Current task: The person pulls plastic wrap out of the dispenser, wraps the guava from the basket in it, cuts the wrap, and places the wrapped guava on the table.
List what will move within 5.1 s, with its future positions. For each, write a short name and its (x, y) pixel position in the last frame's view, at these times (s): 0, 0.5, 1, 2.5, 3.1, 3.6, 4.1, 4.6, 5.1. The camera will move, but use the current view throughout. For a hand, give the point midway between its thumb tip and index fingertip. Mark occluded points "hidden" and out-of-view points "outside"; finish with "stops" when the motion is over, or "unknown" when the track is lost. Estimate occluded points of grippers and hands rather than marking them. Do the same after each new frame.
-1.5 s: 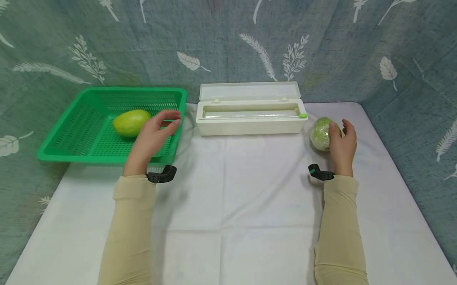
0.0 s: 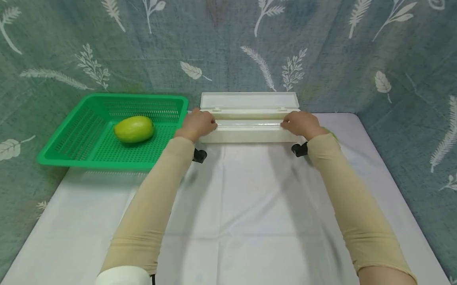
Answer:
clear plastic wrap sheet: (249, 124) (251, 124) (254, 124) (264, 116) (266, 116) stops
left hand: (207, 126) (206, 125) (213, 124) (225, 113) (225, 116) (224, 118) (226, 117) (226, 119) (226, 113)
right hand: (274, 125) (278, 125) (278, 120) (286, 101) (289, 102) (290, 103) (290, 103) (292, 104) (295, 102)

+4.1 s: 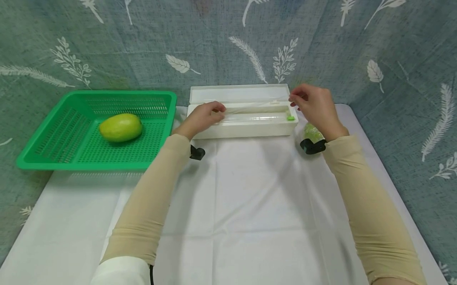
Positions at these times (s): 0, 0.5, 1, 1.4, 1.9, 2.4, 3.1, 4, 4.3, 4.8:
clear plastic wrap sheet: (257, 111) (258, 110) (259, 109) (259, 109) (261, 109) (259, 108) (262, 105) (262, 118) (261, 122) (262, 124)
left hand: (216, 113) (216, 114) (216, 109) (216, 112) (218, 119) (213, 114) (216, 109) (216, 130) (212, 129) (217, 127)
right hand: (282, 97) (283, 98) (286, 95) (288, 90) (289, 88) (291, 85) (300, 73) (301, 105) (305, 117) (307, 124)

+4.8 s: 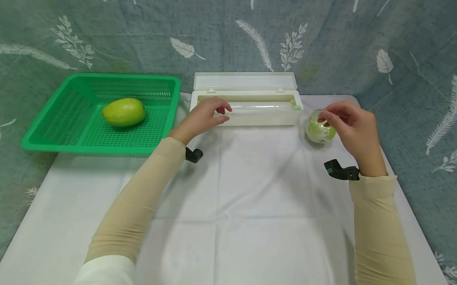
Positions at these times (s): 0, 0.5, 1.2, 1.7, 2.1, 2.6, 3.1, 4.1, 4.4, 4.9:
clear plastic wrap sheet: (268, 113) (266, 118) (270, 120) (265, 116) (263, 111) (256, 100) (259, 86) (266, 80) (268, 120) (257, 164)
left hand: (222, 115) (222, 119) (227, 121) (217, 116) (214, 109) (195, 95) (182, 73) unknown
right hand: (314, 114) (311, 132) (309, 132) (312, 127) (315, 117) (315, 98) (336, 70) (394, 59) (376, 112) (316, 196)

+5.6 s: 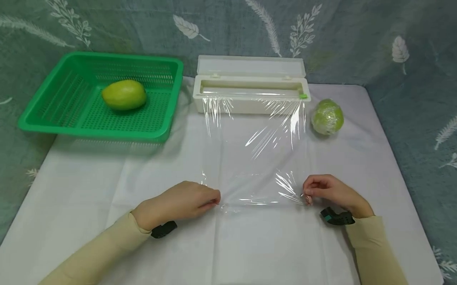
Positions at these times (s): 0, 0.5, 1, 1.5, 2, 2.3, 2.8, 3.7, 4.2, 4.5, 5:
left hand: (205, 204) (208, 211) (210, 184) (175, 120) (123, 93) (114, 88) (115, 92) unknown
right hand: (299, 193) (293, 198) (293, 196) (293, 196) (291, 195) (291, 194) (292, 192) (290, 196) stops

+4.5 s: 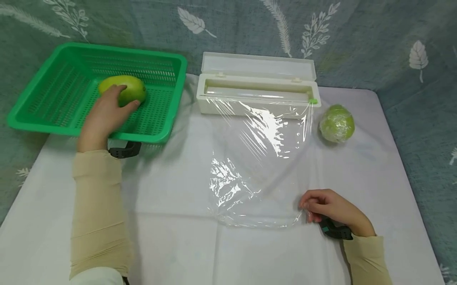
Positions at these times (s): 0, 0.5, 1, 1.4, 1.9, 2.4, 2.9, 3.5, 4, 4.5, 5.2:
oval yellow-green guava: (124, 89) (126, 88) (128, 87) (132, 87) (145, 105) (144, 87) (208, 109) (283, 148) (276, 151) (274, 150) (274, 155)
clear plastic wrap sheet: (259, 162) (260, 162) (260, 163) (261, 163) (261, 163) (262, 162) (262, 163) (264, 168) stops
left hand: (122, 93) (124, 91) (127, 87) (135, 96) (140, 97) (139, 85) (199, 107) (273, 147) (267, 150) (265, 150) (270, 147)
right hand: (295, 206) (295, 206) (295, 205) (296, 206) (296, 206) (297, 204) (297, 205) (296, 204) (296, 204) (300, 202) (316, 174)

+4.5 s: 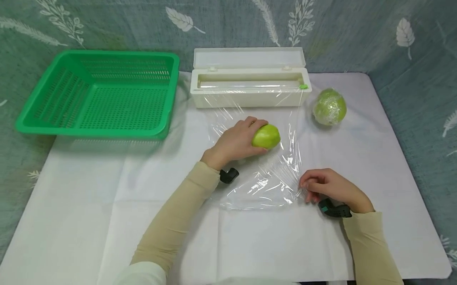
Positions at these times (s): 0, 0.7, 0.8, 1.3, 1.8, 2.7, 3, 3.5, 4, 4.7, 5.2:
oval yellow-green guava: (265, 137) (265, 141) (266, 141) (265, 143) (264, 143) (262, 140) (262, 140) (259, 140) (252, 139) stops
clear plastic wrap sheet: (258, 160) (257, 155) (256, 154) (251, 135) (248, 126) (249, 124) (250, 125) (247, 125) (247, 125) (246, 123) (246, 121)
left hand: (258, 138) (262, 135) (262, 135) (261, 135) (259, 136) (255, 127) (256, 132) (250, 133) (245, 128) (241, 164) (222, 136)
right hand: (294, 186) (305, 156) (302, 145) (279, 103) (269, 99) (256, 114) (256, 113) (255, 116) (248, 117) stops

